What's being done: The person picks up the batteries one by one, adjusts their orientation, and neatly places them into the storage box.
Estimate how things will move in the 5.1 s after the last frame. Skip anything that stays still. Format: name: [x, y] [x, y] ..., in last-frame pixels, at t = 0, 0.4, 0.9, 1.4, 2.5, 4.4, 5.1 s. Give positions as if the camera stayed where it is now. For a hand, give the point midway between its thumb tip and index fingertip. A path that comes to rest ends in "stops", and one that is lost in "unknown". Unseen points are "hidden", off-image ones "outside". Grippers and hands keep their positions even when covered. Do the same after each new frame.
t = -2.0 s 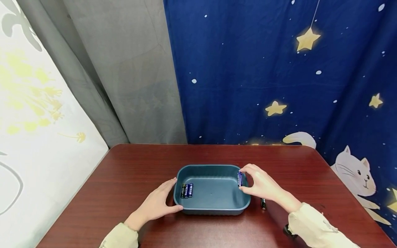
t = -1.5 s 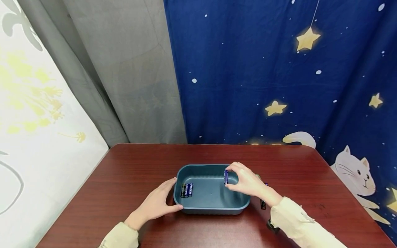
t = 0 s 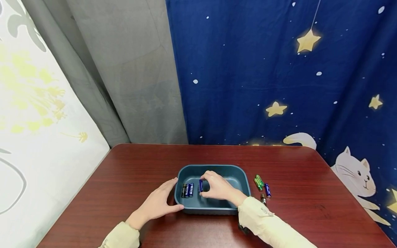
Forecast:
right hand: [196, 188] [194, 191] [191, 192] [191, 191] [225, 175] [259, 203] [260, 206]

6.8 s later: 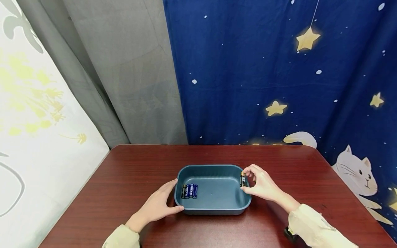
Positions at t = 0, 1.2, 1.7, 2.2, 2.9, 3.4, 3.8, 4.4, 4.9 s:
black and gold battery: [243, 180] [212, 180] [204, 182] [202, 186] [199, 191] stops
right hand: [239, 183] [208, 182] [200, 184] [197, 189] [195, 194] [194, 192] [196, 187] [223, 172] [256, 174]

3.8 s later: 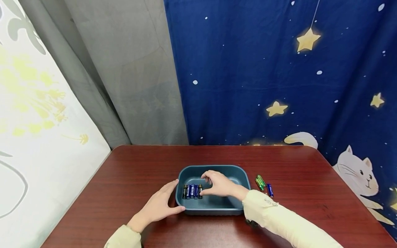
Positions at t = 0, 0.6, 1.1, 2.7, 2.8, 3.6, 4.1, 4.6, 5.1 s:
blue battery: [270, 190] [270, 190] [270, 190] [270, 189] [270, 189] [263, 176] [252, 171] [233, 173] [220, 177]
right hand: [197, 187] [224, 173] [257, 174] [265, 192] [265, 192] [258, 178] [246, 174] [228, 176] [214, 180]

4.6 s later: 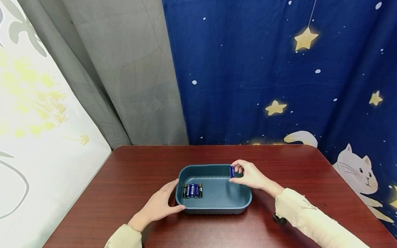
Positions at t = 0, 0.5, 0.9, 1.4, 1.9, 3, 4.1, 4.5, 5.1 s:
blue battery: [232, 172] [219, 176] [211, 180] [206, 186] [205, 189] stops
right hand: [227, 175] [214, 179] [206, 182] [201, 190] [199, 192] [211, 179] [259, 173] [260, 179] [260, 181]

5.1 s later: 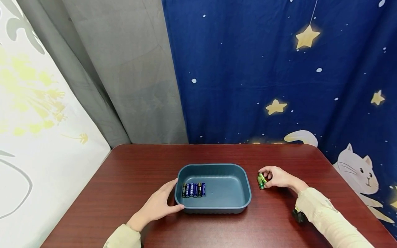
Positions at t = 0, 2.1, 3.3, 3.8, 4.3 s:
green battery: [263, 178] [248, 170] [217, 177] [209, 183] [208, 189]
right hand: [259, 181] [244, 173] [212, 178] [205, 186] [204, 191]

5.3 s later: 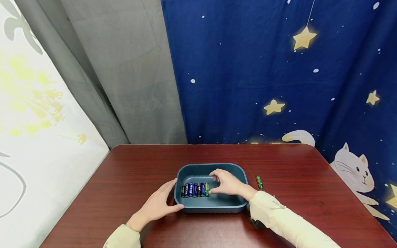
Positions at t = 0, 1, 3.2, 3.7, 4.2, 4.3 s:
green battery: [259, 182] [259, 182] [259, 177] [255, 171] [245, 169] [241, 169]
right hand: [206, 185] [237, 171] [254, 181] [250, 174] [239, 172] [236, 173]

